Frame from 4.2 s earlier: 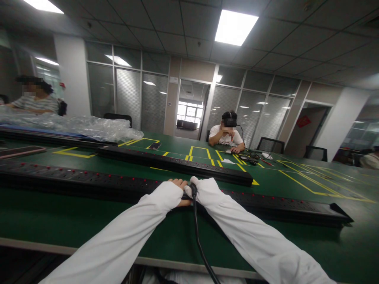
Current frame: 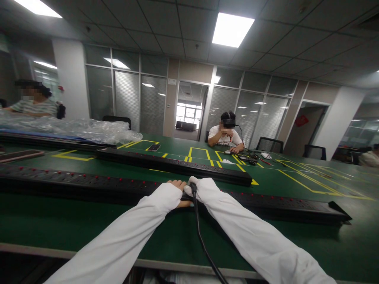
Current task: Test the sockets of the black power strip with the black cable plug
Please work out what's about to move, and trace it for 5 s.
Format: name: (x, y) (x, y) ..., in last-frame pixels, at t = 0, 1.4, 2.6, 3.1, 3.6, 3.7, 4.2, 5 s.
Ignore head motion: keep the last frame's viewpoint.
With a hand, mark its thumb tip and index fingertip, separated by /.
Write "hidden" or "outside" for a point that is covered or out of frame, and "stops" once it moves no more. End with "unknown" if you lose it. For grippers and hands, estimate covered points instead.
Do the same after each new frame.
black cable plug: (194, 189) (193, 189) (195, 187) (205, 180) (208, 186) (208, 187) (208, 188) (204, 189)
right hand: (185, 189)/(191, 185) (186, 188)/(191, 185) (188, 185)/(192, 184) (195, 177)/(196, 182) (198, 183)/(202, 184) (198, 184)/(203, 185) stops

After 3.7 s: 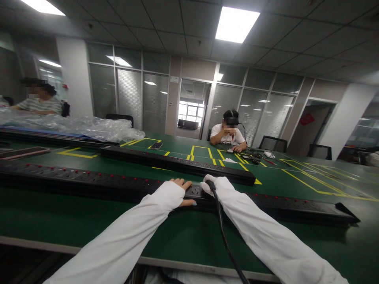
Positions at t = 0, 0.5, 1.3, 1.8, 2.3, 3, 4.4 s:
black cable plug: (211, 185) (211, 187) (207, 188) (208, 189) (198, 189) (194, 189) (194, 189)
right hand: (201, 183)/(206, 183) (202, 183)/(207, 183) (202, 185)/(205, 183) (203, 185)/(206, 184) (194, 185)/(198, 183) (189, 186)/(194, 186) (187, 188)/(193, 183)

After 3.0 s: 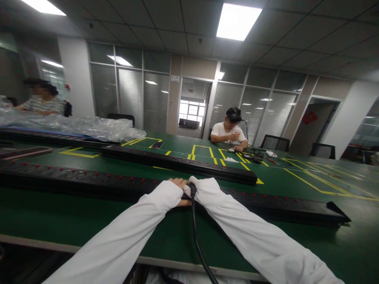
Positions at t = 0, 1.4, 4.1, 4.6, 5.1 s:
left hand: (192, 204)/(188, 185) (191, 202)/(187, 184) (182, 203)/(186, 186) unknown
right hand: (187, 186)/(192, 185) (186, 188)/(192, 183) (193, 192)/(192, 189) unknown

